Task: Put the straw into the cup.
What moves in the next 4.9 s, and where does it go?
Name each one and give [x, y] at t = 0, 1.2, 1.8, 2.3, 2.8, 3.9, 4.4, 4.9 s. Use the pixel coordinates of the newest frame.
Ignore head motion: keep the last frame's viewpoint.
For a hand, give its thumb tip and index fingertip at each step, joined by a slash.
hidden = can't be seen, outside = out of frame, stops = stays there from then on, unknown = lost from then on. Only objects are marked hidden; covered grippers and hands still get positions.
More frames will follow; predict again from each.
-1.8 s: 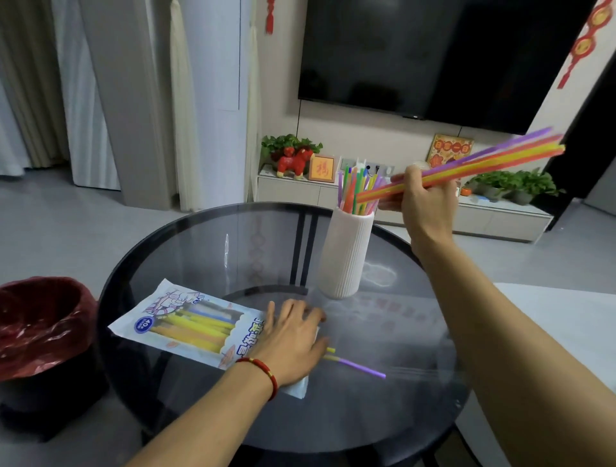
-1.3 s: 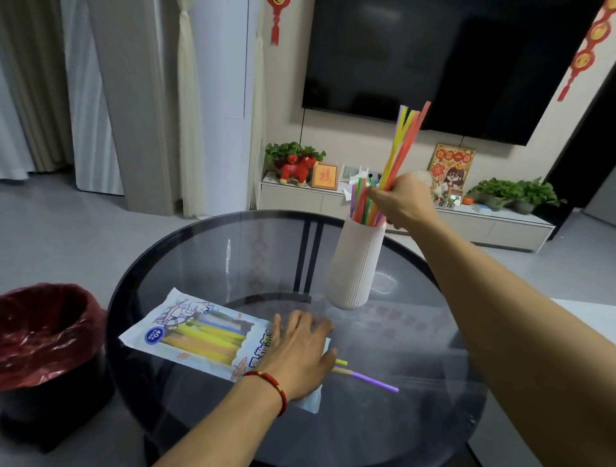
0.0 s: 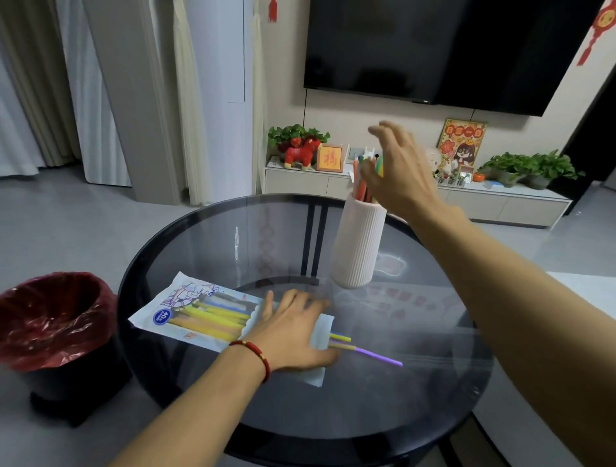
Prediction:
plastic straw wrapper: [229, 323] [257, 274] [228, 304] [227, 318] [217, 318] [222, 321] stops
bunch of yellow, blue, purple and pink straws: hidden [266, 290] [316, 323] [332, 319] [372, 313] [408, 246] [398, 261] [401, 270]
bunch of yellow straws: [217, 319] [238, 277] [211, 323] [218, 340] [204, 328] stops
left hand: [339, 353]/[330, 300] [292, 333]/[360, 298] [282, 338]/[329, 277] [278, 348]/[323, 282] [331, 332]/[330, 306] [323, 331]/[316, 305] [328, 340]/[323, 310] [331, 341]/[326, 310]
right hand: [365, 157]/[372, 130] [350, 330]/[331, 341] [349, 327]/[346, 324] [359, 320]/[356, 317] [405, 304]/[396, 301] [382, 255]/[382, 279] [381, 288]/[381, 304] [370, 296]/[372, 310]

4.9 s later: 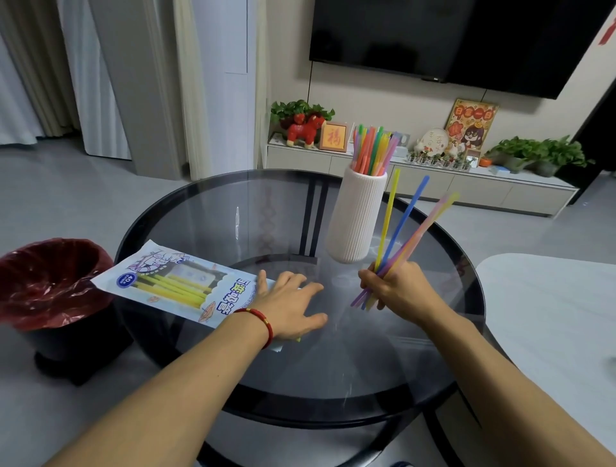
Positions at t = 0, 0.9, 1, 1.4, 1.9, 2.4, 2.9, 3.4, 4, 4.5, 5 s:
plastic straw wrapper: [191, 288] [191, 288] [191, 288] [191, 288] [191, 288] [191, 288] [191, 288] [191, 288] [254, 267] [240, 206] [222, 271]
bunch of yellow, blue, purple and pink straws: [397, 246] [483, 194] [495, 164] [446, 93] [408, 105] [386, 132] [365, 161] hidden hidden hidden hidden
bunch of yellow straws: [181, 291] [181, 291] [181, 291] [181, 291] [181, 291] [181, 291] [181, 291] [181, 291] [239, 276] [277, 256] [336, 282]
left hand: [324, 311]/[320, 282] [335, 277]/[335, 259] [331, 275]/[332, 257] [323, 279]/[328, 258] [328, 280]/[330, 258] [327, 280]/[329, 257] [325, 281]/[327, 256] [289, 357]/[301, 272] [298, 310]/[339, 251] [275, 273]/[348, 227] [257, 297]/[314, 243]
right hand: [364, 269]/[365, 284] [406, 198]/[391, 206] [414, 169]/[401, 176] [394, 140]/[384, 158] [364, 141]/[384, 154] [381, 85]/[425, 50] [370, 126]/[368, 149] [357, 236]/[352, 232] [342, 285]/[323, 300] [327, 272]/[313, 276] [374, 285]/[367, 282]

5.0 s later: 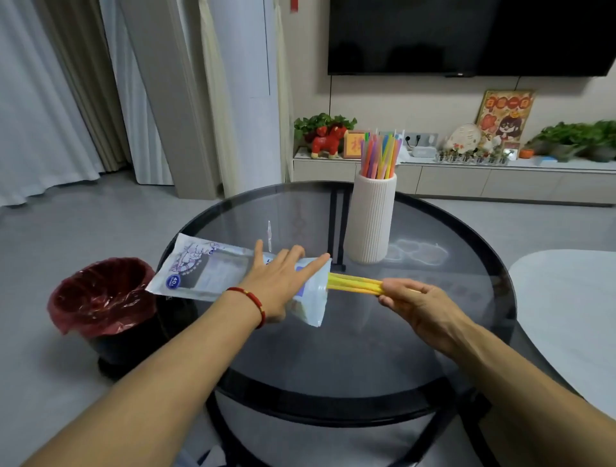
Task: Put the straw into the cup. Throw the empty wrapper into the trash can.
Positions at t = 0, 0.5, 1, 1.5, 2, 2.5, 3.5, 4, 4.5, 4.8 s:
plastic straw wrapper: [239, 277] [235, 295] [234, 295] [234, 295] [234, 295] [234, 295] [234, 295] [234, 295] [236, 296] [238, 299]
bunch of yellow straws: [337, 282] [436, 268] [437, 239] [412, 251] [439, 238] [450, 113] [371, 154] stops
left hand: [276, 302]/[326, 249] [298, 332]/[317, 256] [398, 271]/[377, 300] [354, 290]/[367, 271] [324, 282]/[334, 270] [322, 262]/[329, 249] [325, 257]/[328, 242] [318, 262]/[322, 249] [298, 278]/[300, 263] [285, 315]/[276, 284]
right hand: [386, 287]/[381, 284] [487, 270]/[481, 262] [495, 219]/[469, 215] [390, 256]/[401, 275] [402, 243]/[401, 259] [417, 125]/[405, 144] [370, 110]/[393, 45] [379, 133]/[379, 133] [343, 178]/[340, 181] [309, 279]/[311, 280]

